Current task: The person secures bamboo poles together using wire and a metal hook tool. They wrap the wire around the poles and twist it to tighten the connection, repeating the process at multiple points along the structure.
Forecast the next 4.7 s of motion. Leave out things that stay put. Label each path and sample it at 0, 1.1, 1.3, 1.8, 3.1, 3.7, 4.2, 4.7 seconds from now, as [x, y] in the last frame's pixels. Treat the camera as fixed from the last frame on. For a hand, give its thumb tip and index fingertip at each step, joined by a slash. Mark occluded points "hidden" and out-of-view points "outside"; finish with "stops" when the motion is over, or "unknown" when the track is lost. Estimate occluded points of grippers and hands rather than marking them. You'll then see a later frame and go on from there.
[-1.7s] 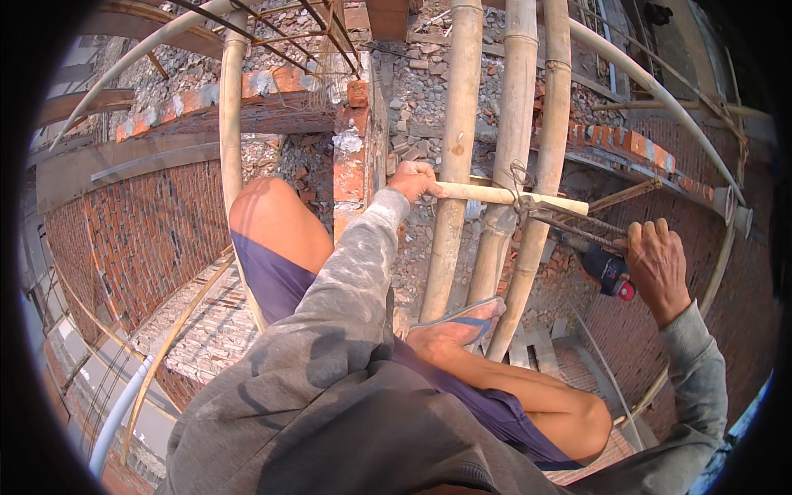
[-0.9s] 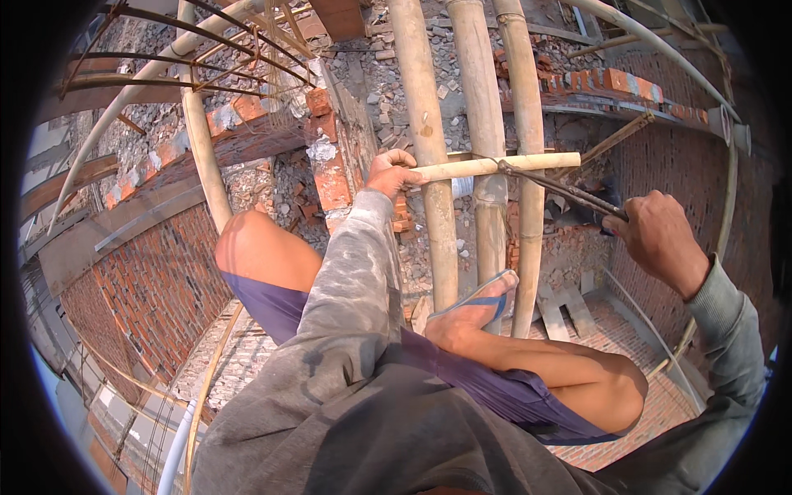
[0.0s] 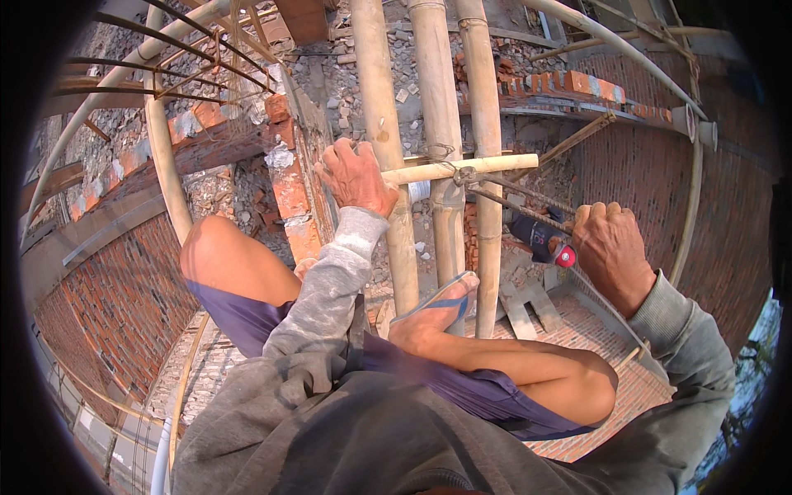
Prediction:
long metal pincers: [514, 196] [521, 191] [527, 200] [518, 192] [508, 212] [508, 216] [504, 226] [508, 226]
left hand: [391, 183]/[374, 161] [469, 206]/[465, 138] [490, 211]/[506, 162] [436, 201]/[426, 153] [418, 186]/[432, 161] stops
right hand: [587, 228]/[593, 228] [580, 217]/[596, 211] [580, 236]/[589, 222] [591, 232]/[595, 224] [557, 267]/[560, 253] [542, 270]/[556, 264] [537, 289]/[543, 280] [542, 285]/[554, 283]

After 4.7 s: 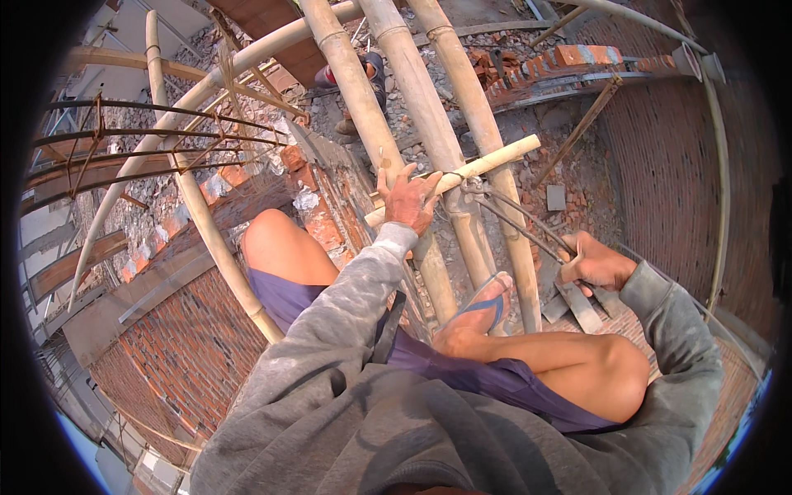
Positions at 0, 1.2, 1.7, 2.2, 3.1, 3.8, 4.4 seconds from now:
long metal pincers: [520, 219] [478, 234] [519, 185] [644, 208] hidden hidden hidden
left hand: [434, 200]/[440, 174] [472, 223]/[475, 176] [377, 203]/[377, 203] [372, 220]/[380, 207] [355, 212]/[361, 202] [465, 109]/[456, 108] [464, 101]/[461, 100]
right hand: [565, 271]/[577, 266] [524, 314]/[514, 323] [520, 281]/[509, 223] [573, 219]/[602, 158] [428, 197]/[436, 170] [488, 206]/[505, 192] [494, 207]/[507, 193]

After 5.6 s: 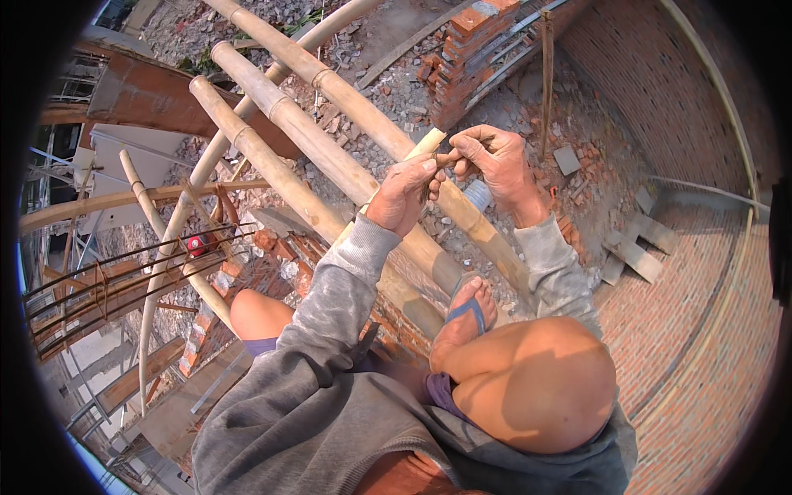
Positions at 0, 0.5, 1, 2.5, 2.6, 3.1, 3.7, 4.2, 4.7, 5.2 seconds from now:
thin tie wire: [443, 161] [449, 192] [443, 213] [363, 134] [362, 138] [358, 136] [394, 170] [392, 161] [389, 152] [413, 154]
left hand: [439, 165]/[456, 158] [449, 177]/[448, 150] [410, 190]/[417, 195] [314, 139]/[313, 145] [325, 140]/[324, 145] [311, 122]/[312, 129] [382, 154]/[380, 145] [381, 152]/[384, 149] [391, 158]/[385, 157] [413, 158]/[411, 152]
right hand: [456, 138]/[449, 140] [452, 179]/[451, 173] [466, 211]/[463, 199] [492, 172]/[466, 149] [498, 170]/[463, 156] [481, 177]/[463, 185] [547, 167]/[544, 166] [460, 177]/[455, 177] [472, 161]/[477, 157] [449, 170]/[442, 162]

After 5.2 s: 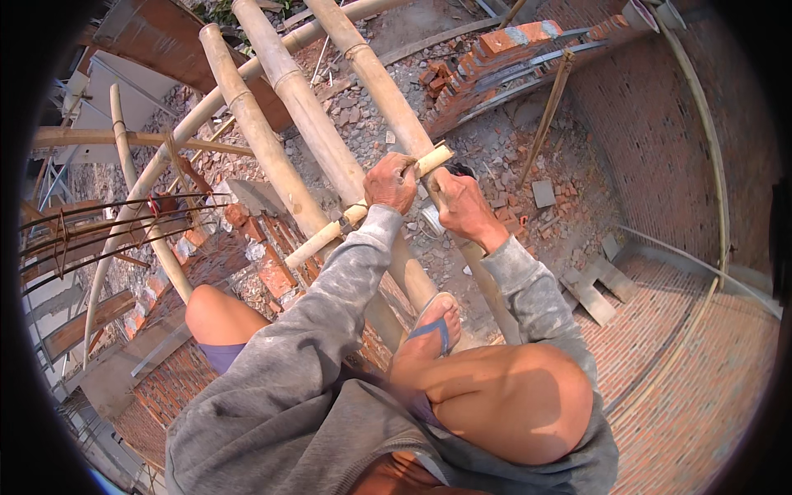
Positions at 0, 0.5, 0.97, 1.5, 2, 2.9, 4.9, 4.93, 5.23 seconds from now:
thin tie wire: [417, 166] [414, 167] [410, 184] [415, 171] [417, 160] [419, 162] [422, 175] stops
left hand: [411, 167]/[411, 161] [403, 169]/[400, 166] [419, 171]/[416, 172] [424, 182]/[420, 173] [429, 178]/[422, 175] [404, 217]/[401, 166] [403, 195]/[431, 158] [404, 196]/[431, 157] [408, 189]/[417, 131]
right hand: [447, 189]/[442, 180] [441, 190]/[437, 185] [449, 185]/[445, 182] [437, 166]/[434, 157] [433, 148]/[426, 129] [529, 149]/[539, 139] [509, 174]/[475, 151] [510, 171]/[476, 150] [513, 189]/[499, 162]

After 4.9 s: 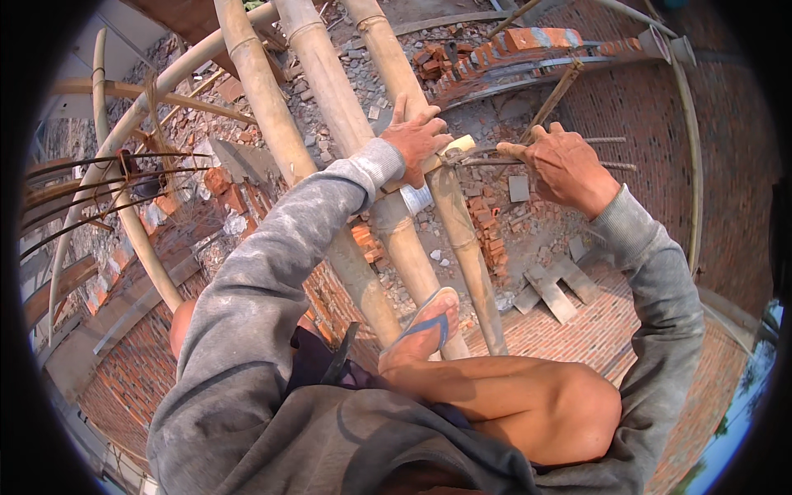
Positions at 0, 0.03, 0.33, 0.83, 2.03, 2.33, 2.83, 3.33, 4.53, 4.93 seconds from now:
long metal pincers: [501, 155] [500, 156] [498, 165] [512, 156] [510, 160] [509, 159] [508, 178] [513, 171] stops
left hand: [413, 175]/[448, 141] [414, 176]/[448, 139] [420, 169]/[442, 110] [424, 131]/[400, 74] [443, 124]/[436, 131] stops
right hand: [538, 175]/[507, 144] [540, 171]/[508, 143] [538, 189]/[529, 160] [551, 178]/[567, 163] [556, 185]/[575, 177] [564, 183]/[575, 168] [562, 222]/[571, 213] [575, 189]/[580, 166] [583, 191]/[585, 182] [578, 191]/[584, 180]

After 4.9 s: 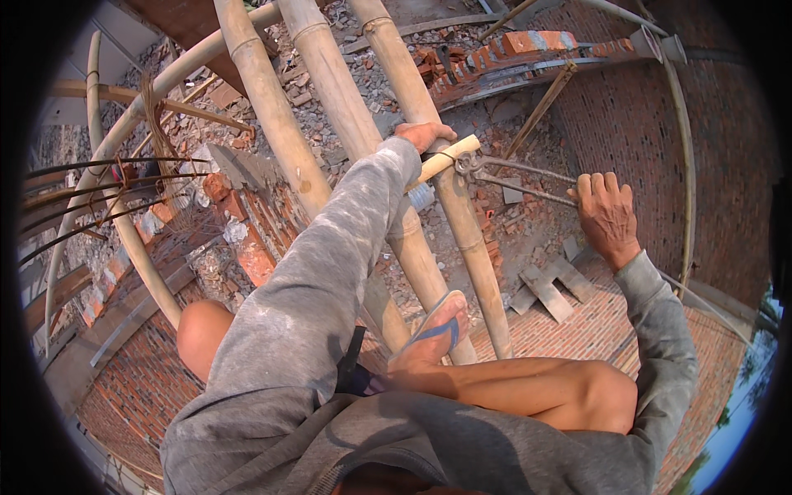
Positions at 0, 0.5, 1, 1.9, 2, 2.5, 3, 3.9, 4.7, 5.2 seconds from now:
long metal pincers: [522, 177] [514, 196] [518, 189] [518, 191] [517, 198] [509, 209] [512, 192] [532, 174] [521, 199] [515, 185]
thin tie wire: [447, 156] [447, 159] [450, 158] [450, 157] [449, 157] [448, 159] [447, 158] [469, 163] [472, 165] [446, 157]
left hand: [453, 134]/[438, 139] [453, 135]/[437, 141] [457, 136]/[438, 141] [453, 135]/[437, 139] [451, 137]/[433, 142] [446, 135]/[433, 140] [445, 135]/[432, 140] [437, 130]/[430, 134] [436, 128]/[433, 135] [443, 133]/[431, 136]
right hand: [582, 194]/[588, 184] [559, 253]/[566, 232] [566, 224]/[581, 224] [557, 222]/[575, 220] [550, 241]/[571, 247] [545, 268]/[550, 259] [567, 232]/[575, 228] [573, 191]/[586, 181] [554, 252]/[556, 239] [568, 209]/[586, 210]

